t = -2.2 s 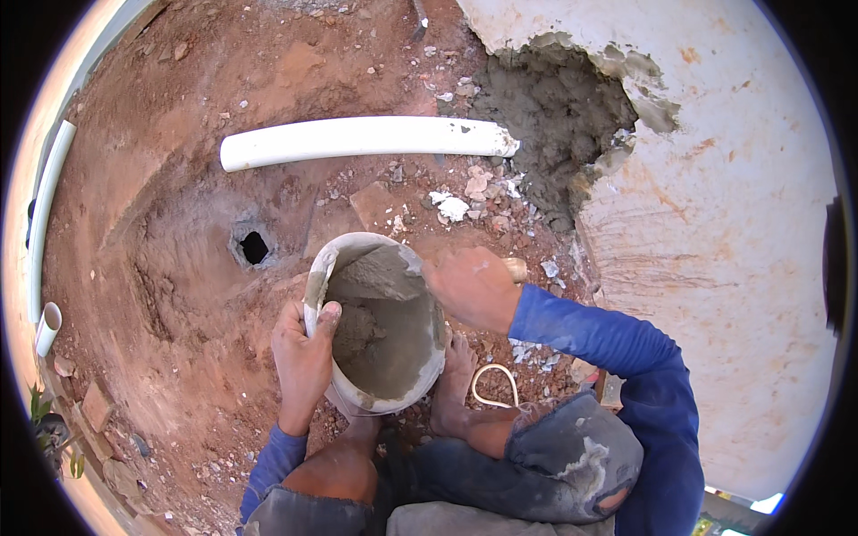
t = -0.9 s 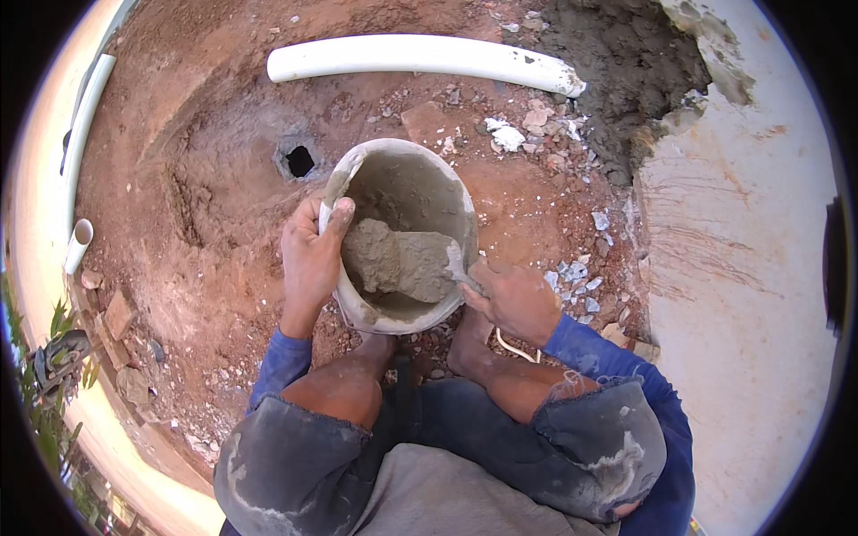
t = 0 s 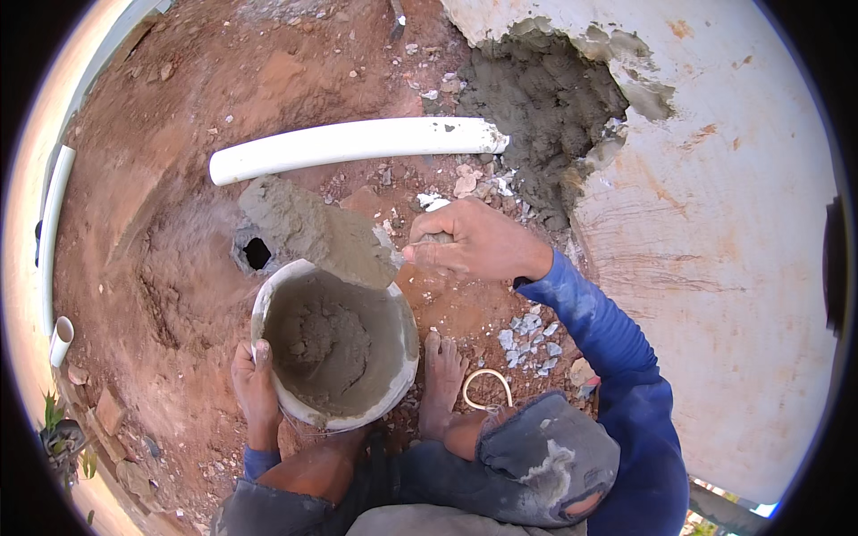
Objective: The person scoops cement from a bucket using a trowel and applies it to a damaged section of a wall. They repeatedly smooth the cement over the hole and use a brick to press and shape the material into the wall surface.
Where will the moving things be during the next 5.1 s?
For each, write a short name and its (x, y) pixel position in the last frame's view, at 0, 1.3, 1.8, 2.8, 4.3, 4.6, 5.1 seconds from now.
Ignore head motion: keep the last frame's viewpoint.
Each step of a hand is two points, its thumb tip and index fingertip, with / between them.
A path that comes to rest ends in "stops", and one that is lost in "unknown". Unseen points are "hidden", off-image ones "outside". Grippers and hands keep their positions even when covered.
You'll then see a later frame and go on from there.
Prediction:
white plastic cement bucket: (334, 344) (353, 345) (346, 347) (339, 346) (354, 348) stops
wooden-handled trowel: (369, 251) (377, 352) (355, 345) (352, 312) (377, 305) (376, 302) (375, 371)
left hand: (260, 342)/(267, 354) (302, 325)/(299, 341) (294, 322)/(291, 342) (280, 326)/(278, 341) (293, 329)/(291, 346) (296, 328)/(293, 345) (294, 328)/(292, 338)
right hand: (411, 252)/(427, 254) (410, 368)/(410, 357) (402, 357)/(403, 345) (396, 348)/(399, 334) (411, 338)/(414, 330) (412, 338)/(413, 327) (412, 392)/(411, 380)

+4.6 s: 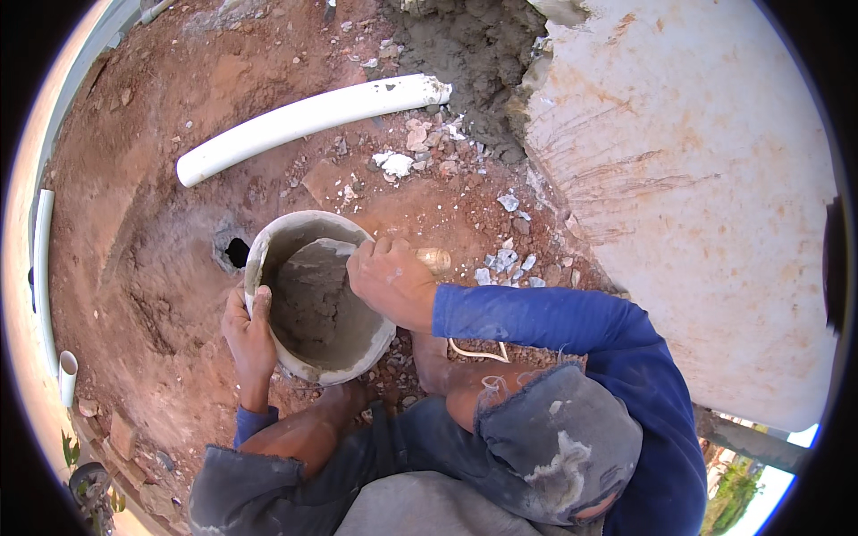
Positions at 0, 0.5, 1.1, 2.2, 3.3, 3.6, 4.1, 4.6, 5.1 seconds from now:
wooden-handled trowel: (335, 252) (346, 323) (363, 287) (346, 262) (420, 210) (480, 152) (422, 216) (324, 273) (355, 299)
left hand: (260, 287)/(262, 306) (259, 288)/(261, 301) (241, 295)/(246, 316) (284, 288)/(277, 302) (249, 298)/(254, 314) (251, 298)/(255, 309) (256, 288)/(256, 307) (260, 289)/(256, 298) (282, 287)/(273, 292)
right hand: (376, 282)/(376, 271) (387, 339)/(385, 327) (400, 308)/(406, 293) (379, 290)/(379, 284) (448, 238)/(457, 244) (484, 165)/(488, 184) (448, 241)/(453, 239) (365, 303)/(365, 290) (393, 304)/(392, 291)

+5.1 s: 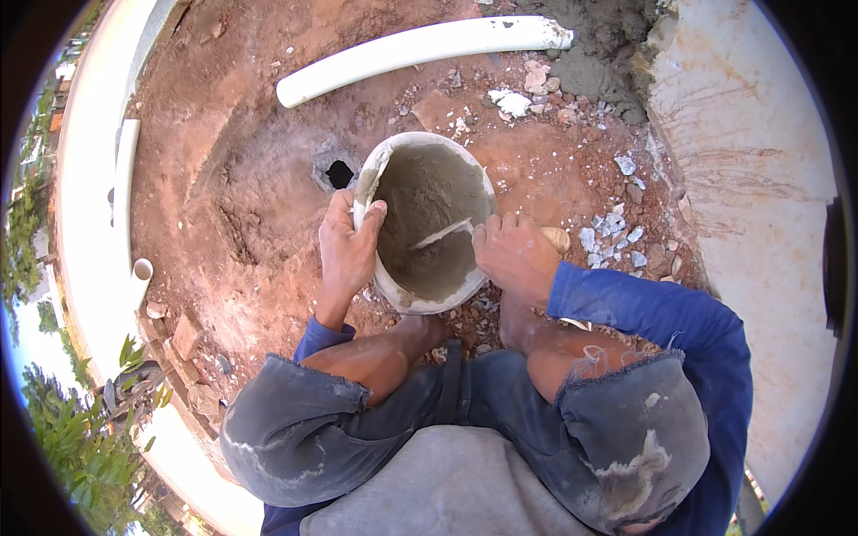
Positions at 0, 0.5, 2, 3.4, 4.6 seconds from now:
white plastic cement bucket: (425, 222) (430, 225) (331, 165) (367, 118) (348, 121)
wooden-handled trowel: (454, 230) (461, 190) (642, 110) (429, 92) (409, 148)
left hand: (378, 204)/(368, 209) (406, 218)/(393, 209) (261, 193)/(265, 201) (289, 165)/(273, 136) (289, 167)/(272, 148)
right hand: (493, 244)/(495, 230) (490, 223)/(495, 219) (633, 150)/(646, 153) (466, 170)/(473, 127) (461, 192)/(460, 155)

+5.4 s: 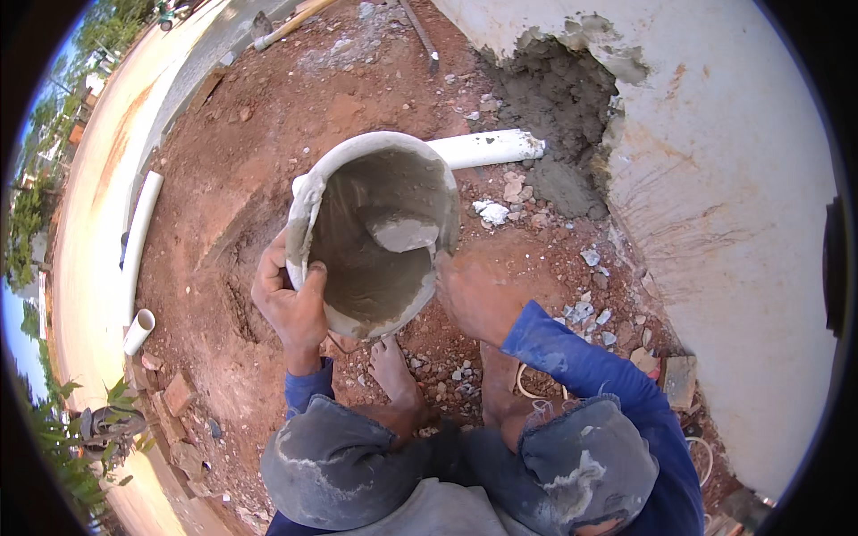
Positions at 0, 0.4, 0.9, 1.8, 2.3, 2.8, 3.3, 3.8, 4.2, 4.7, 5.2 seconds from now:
white plastic cement bucket: (373, 234) (400, 252) (436, 280) (364, 274) (336, 288) (334, 287) (339, 290) (344, 287) (345, 288) (342, 288) (333, 290)
wooden-handled trowel: (417, 237) (437, 238) (444, 306) (461, 277) (463, 269) (510, 226) (585, 181) (574, 183) (569, 204) (568, 226) (607, 248)
left hand: (311, 270)/(303, 254) (361, 285)/(363, 269) (390, 300)/(394, 290) (321, 283)/(313, 283) (288, 297)/(281, 298) (285, 297)/(280, 297) (290, 299)/(286, 304) (292, 298)/(286, 306) (294, 296)/(289, 303) (289, 296)/(284, 298) (281, 301)/(276, 303)
right hand: (444, 291)/(449, 271) (451, 274)/(465, 261) (469, 317)/(467, 327) (489, 301)/(474, 319) (486, 293)/(471, 314) (527, 254)/(505, 265) (568, 218)/(582, 215) (562, 215)/(571, 219) (555, 241)/(566, 240) (553, 266)/(563, 265) (586, 277)/(583, 281)

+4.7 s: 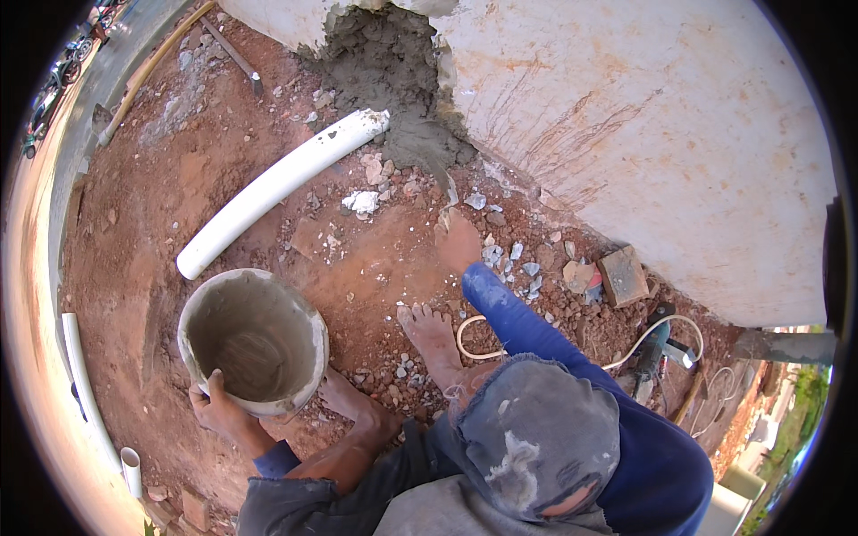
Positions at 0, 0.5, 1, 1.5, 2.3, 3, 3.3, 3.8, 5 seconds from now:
white plastic cement bucket: (253, 342) (246, 348) (282, 320) (302, 292) (276, 308) (347, 295) (314, 285) (207, 340) hidden
wooden-handled trowel: (444, 181) (492, 186) (493, 189) (352, 260) (368, 241) (383, 285) (352, 277) (238, 306) hidden
left hand: (212, 372)/(210, 376) (208, 381)/(205, 384) (239, 354)/(234, 355) (261, 315)/(256, 310) (246, 332)/(239, 328) (304, 313)/(299, 316) (272, 320)/(263, 322) (180, 395)/(170, 392) (72, 422)/(123, 409)
right hand: (445, 226)/(455, 220) (481, 222)/(481, 227) (496, 251)/(499, 240) (409, 309)/(402, 276) (420, 289)/(411, 258) (434, 280)/(428, 269) (446, 179)/(437, 177) (419, 151)/(414, 158) unknown

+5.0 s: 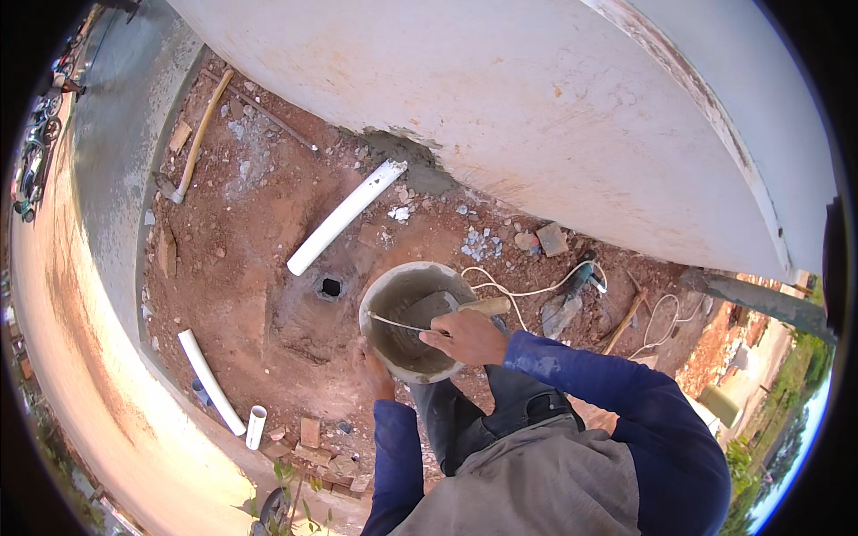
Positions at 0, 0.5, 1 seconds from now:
white plastic cement bucket: (417, 322) (539, 261) (613, 360)
wooden-handled trowel: (450, 311) (561, 274) (612, 365)
left hand: (362, 340)/(368, 332) (359, 378)/(357, 377) (349, 268)/(342, 259)
right hand: (421, 347)/(442, 345) (537, 291)/(536, 302) (616, 368)/(605, 376)

